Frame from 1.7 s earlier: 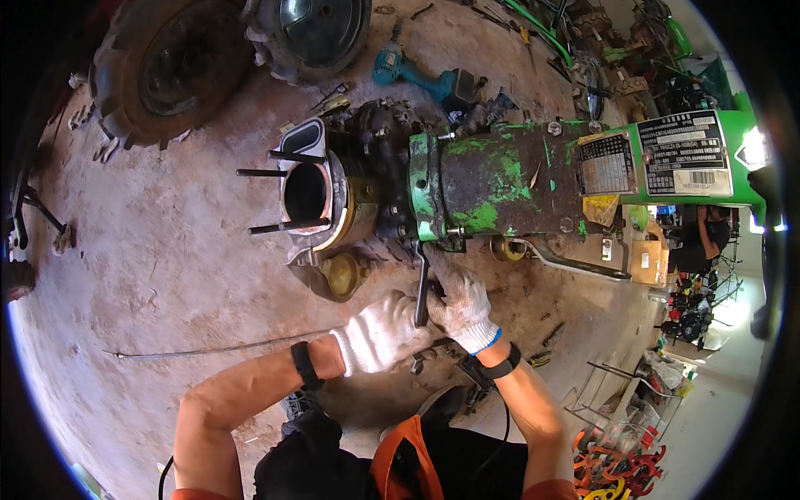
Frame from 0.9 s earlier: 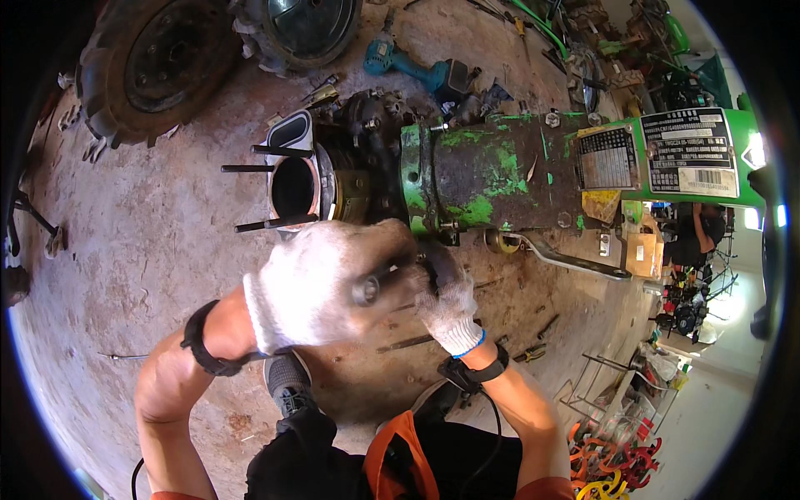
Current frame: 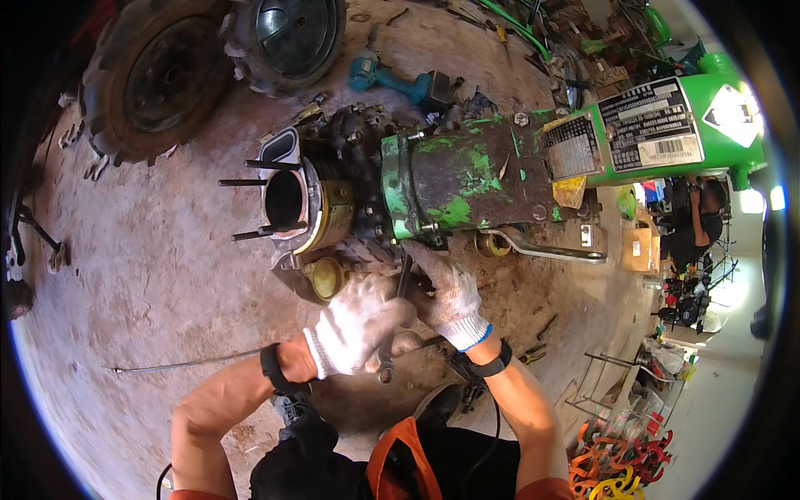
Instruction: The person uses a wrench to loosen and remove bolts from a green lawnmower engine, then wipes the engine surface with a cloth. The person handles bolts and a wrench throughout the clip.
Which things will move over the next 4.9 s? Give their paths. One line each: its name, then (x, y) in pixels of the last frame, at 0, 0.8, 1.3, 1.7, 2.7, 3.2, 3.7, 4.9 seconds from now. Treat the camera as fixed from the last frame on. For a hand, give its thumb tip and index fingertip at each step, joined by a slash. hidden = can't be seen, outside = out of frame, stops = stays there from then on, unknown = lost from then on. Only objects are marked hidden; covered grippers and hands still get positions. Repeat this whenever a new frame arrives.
metal offset ring wrench: (396, 306) (394, 264) (373, 259) (411, 304) (396, 257) (416, 306) (385, 292) (402, 297)
left hand: (404, 345)/(405, 317) (408, 266)/(402, 266) (388, 258)/(382, 267) (418, 350)/(409, 332) (415, 259)/(410, 257) (414, 352)/(405, 338) (394, 308)/(388, 300) (400, 336)/(409, 309)
right hand: (409, 280)/(405, 244) (398, 274)/(406, 241) (389, 276)/(398, 241) (418, 277)/(407, 244) (406, 275)/(410, 243) (425, 279)/(419, 244) (401, 272)/(408, 236) (406, 275)/(410, 238)

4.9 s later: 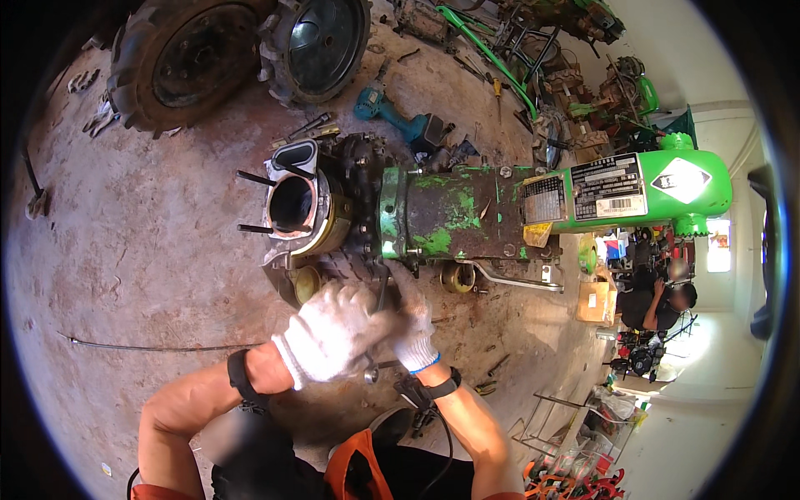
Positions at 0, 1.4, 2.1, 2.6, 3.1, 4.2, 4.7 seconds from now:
metal offset ring wrench: (378, 312) (353, 330) (348, 319) (348, 319) (365, 325) (366, 333) (348, 318)
left hand: (371, 348)/(382, 323) (370, 320)/(376, 306) (376, 298)/(372, 298) (375, 305)/(371, 302) (385, 314)/(383, 308) (387, 309)/(384, 306) (374, 307)/(371, 304)
right hand: (379, 295)/(389, 262) (369, 297)/(373, 253) (361, 293)/(365, 258) (364, 288)/(370, 252) (369, 292)/(365, 258) (360, 294)/(367, 259) (361, 292)/(367, 264)

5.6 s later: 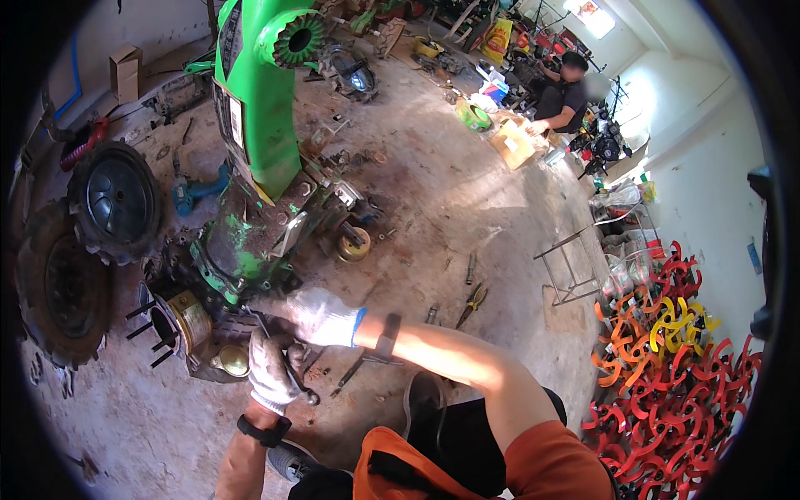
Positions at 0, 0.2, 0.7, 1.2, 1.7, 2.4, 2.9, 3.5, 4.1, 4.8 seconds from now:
metal offset ring wrench: (285, 360) (268, 370) (208, 415) (225, 399) (209, 372) (217, 377) (226, 352) (206, 359) (198, 337) (218, 373)
left hand: (291, 345)/(286, 338) (275, 343)/(278, 341) (208, 377)/(222, 366) (233, 360)/(241, 349) (238, 341)/(231, 326) (222, 398)/(208, 356) (234, 368)/(240, 336) (204, 371)/(204, 345) (202, 340)/(195, 327) (228, 363)/(226, 369)
right hand: (290, 323)/(257, 305) (308, 317)/(299, 308) (439, 249)/(423, 238) (319, 331)/(314, 327) (242, 338)/(228, 334) (232, 318)/(222, 330) (280, 307)/(262, 312) (257, 348)/(248, 312) (254, 340)/(246, 309) (260, 339)/(246, 322)

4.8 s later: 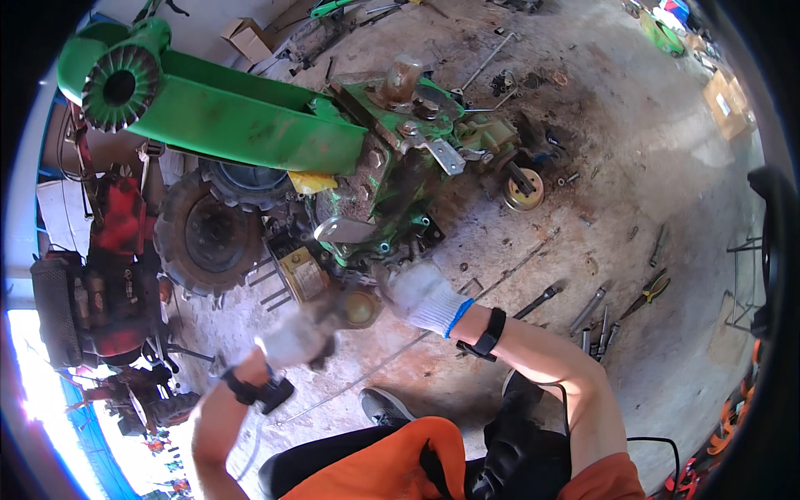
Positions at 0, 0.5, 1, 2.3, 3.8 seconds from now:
metal offset ring wrench: (331, 322) (421, 321) (302, 309) (387, 291) (274, 270)
left hand: (340, 317)/(344, 317) (418, 336)/(424, 330) (305, 319)/(306, 305) (407, 287)/(411, 287) (266, 268)/(258, 279)
right hand: (388, 292)/(379, 271) (410, 286)/(400, 268) (408, 282)/(419, 269) (419, 269)/(422, 255) (400, 266)/(399, 252)

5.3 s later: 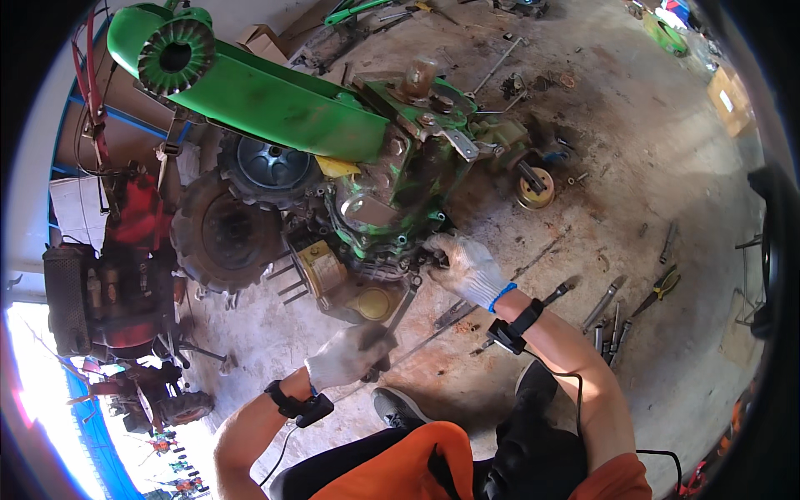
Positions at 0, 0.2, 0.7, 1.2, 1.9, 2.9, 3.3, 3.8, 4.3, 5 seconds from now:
metal offset ring wrench: (394, 321) (400, 309) (408, 306) (409, 318) (416, 329) (426, 328) (431, 327) (418, 339) stops
left hand: (388, 345)/(390, 347) (399, 319)/(403, 326) (417, 319)/(414, 322) (410, 338)/(411, 337) (415, 350)/(419, 352) (433, 340)/(440, 342) (440, 340)/(443, 338) (427, 349)/(429, 336) (409, 343)/(425, 327) (415, 334)/(427, 320)
right hand: (427, 269)/(428, 243) (431, 267)/(430, 247) (429, 270)/(421, 250) (427, 263)/(435, 251) (423, 261)/(435, 250) (437, 261)/(443, 248) (425, 262)/(433, 250) (453, 289)/(453, 281) (412, 308)/(410, 308) (414, 302)/(415, 297)

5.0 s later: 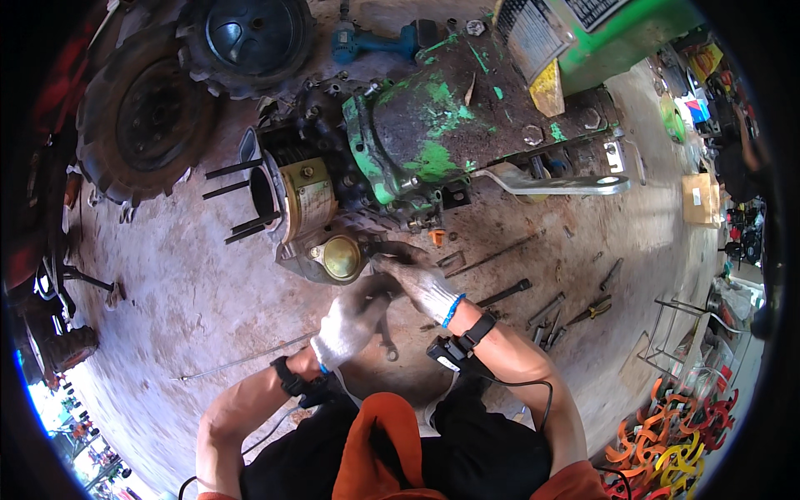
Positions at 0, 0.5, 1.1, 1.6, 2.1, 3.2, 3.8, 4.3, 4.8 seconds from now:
metal offset ring wrench: (381, 312) (339, 293) (329, 281) (322, 268) (328, 296) (352, 301) (384, 309) (384, 309) (401, 349)
left hand: (383, 303)/(395, 287) (335, 307)/(351, 280) (307, 304)/(332, 276) (300, 286)/(328, 267) (315, 319)/(331, 282) (351, 332)/(347, 303) (396, 338)/(402, 329) (401, 343)/(403, 331) (407, 362)/(406, 358)
right hand: (378, 261)/(375, 253) (369, 262)/(367, 249) (361, 264)/(364, 255) (367, 263)/(369, 243) (368, 256)/(362, 243) (376, 260)/(368, 240) (374, 265)/(362, 239) (372, 275)/(362, 251) (412, 329)/(411, 319)

